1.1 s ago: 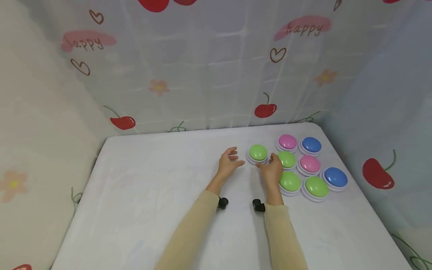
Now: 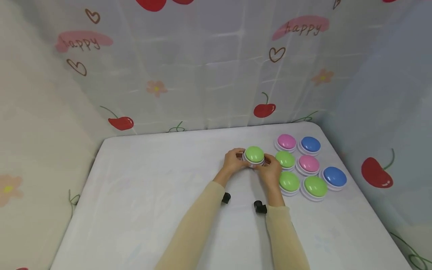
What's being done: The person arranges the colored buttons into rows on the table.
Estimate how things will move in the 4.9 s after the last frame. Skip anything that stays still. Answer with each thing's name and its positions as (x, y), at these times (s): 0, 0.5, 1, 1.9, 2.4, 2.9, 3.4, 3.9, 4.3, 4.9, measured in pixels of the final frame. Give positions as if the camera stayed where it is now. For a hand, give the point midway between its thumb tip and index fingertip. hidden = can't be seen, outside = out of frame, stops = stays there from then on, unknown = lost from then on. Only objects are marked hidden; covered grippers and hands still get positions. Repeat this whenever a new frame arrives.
green button: (254, 154) (247, 153) (231, 154) (175, 160) (167, 167) stops
left hand: (249, 157) (243, 155) (228, 158) (172, 166) (163, 173) (165, 175) (165, 176) (162, 173) (185, 167) (255, 169)
right hand: (261, 160) (256, 158) (240, 159) (185, 163) (177, 169) (177, 171) (178, 171) (181, 170) (200, 163) (278, 180)

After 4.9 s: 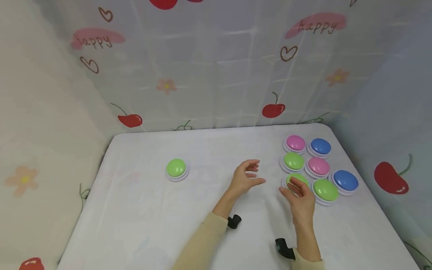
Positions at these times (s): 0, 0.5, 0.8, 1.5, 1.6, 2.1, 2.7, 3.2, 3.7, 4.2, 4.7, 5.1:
green button: (297, 182) (297, 182) (297, 184) (297, 184) (297, 184) (283, 176) (236, 161) (207, 161) (201, 164) stops
left hand: (263, 170) (289, 177) (291, 179) (291, 185) (291, 184) (277, 177) (233, 164) (206, 166) (200, 169) (198, 171) stops
right hand: (286, 182) (309, 197) (306, 195) (305, 193) (305, 192) (290, 183) (245, 165) (217, 163) (211, 165) stops

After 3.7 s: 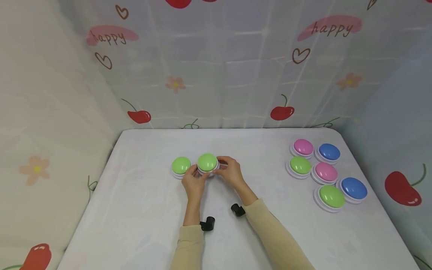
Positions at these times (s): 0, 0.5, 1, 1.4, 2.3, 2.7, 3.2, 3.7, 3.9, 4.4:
left hand: (206, 168) (204, 170) (202, 172) (202, 172) (257, 172) (291, 182) (307, 189) (316, 194) (319, 195) (321, 197)
right hand: (217, 164) (215, 165) (214, 165) (214, 165) (276, 175) (345, 197) (352, 209) (346, 208) (342, 205) (338, 206)

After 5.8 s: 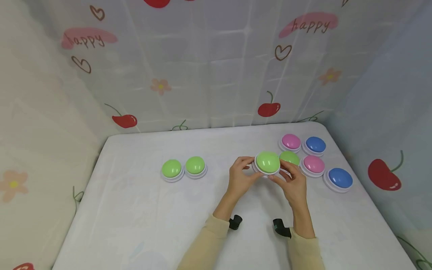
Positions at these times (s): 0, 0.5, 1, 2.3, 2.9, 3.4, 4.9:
green button: (268, 163) (235, 161) (222, 163) stops
left hand: (262, 166) (231, 166) (219, 168) (216, 171) (216, 171) (217, 172) (281, 161)
right hand: (276, 168) (244, 165) (231, 166) (228, 166) (227, 165) (230, 165) (298, 168)

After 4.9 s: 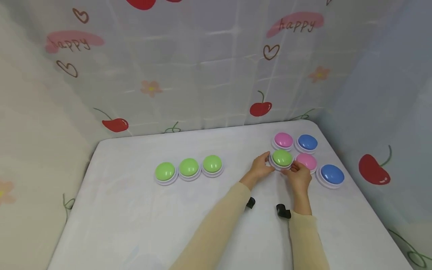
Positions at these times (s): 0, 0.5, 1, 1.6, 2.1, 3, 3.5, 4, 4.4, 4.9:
green button: (282, 158) (280, 162) (274, 160) (253, 157) (238, 159) stops
left hand: (274, 160) (274, 164) (269, 162) (249, 161) (236, 165) (233, 170) (233, 171) (238, 171) (258, 170) (282, 178)
right hand: (290, 166) (287, 168) (281, 166) (262, 161) (247, 162) (244, 164) (244, 164) (249, 164) (280, 169) (347, 177)

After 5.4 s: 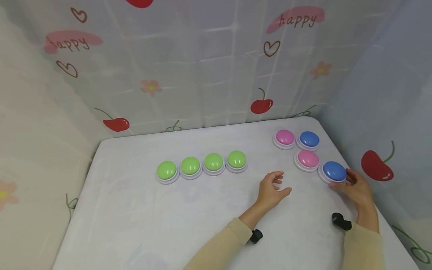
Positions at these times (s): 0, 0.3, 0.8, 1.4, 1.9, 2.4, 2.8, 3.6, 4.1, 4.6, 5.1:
blue button: (334, 172) (334, 171) (334, 172) (334, 172) (335, 172) (335, 173) (315, 170) (255, 169) (207, 180) (172, 191) (164, 194)
left hand: (289, 181) (288, 181) (288, 181) (288, 182) (288, 182) (288, 182) (292, 174) (249, 173) (204, 185) (168, 196) (159, 201)
right hand: (342, 175) (341, 175) (341, 176) (342, 177) (342, 176) (342, 177) (323, 173) (264, 173) (216, 183) (181, 192) (175, 194)

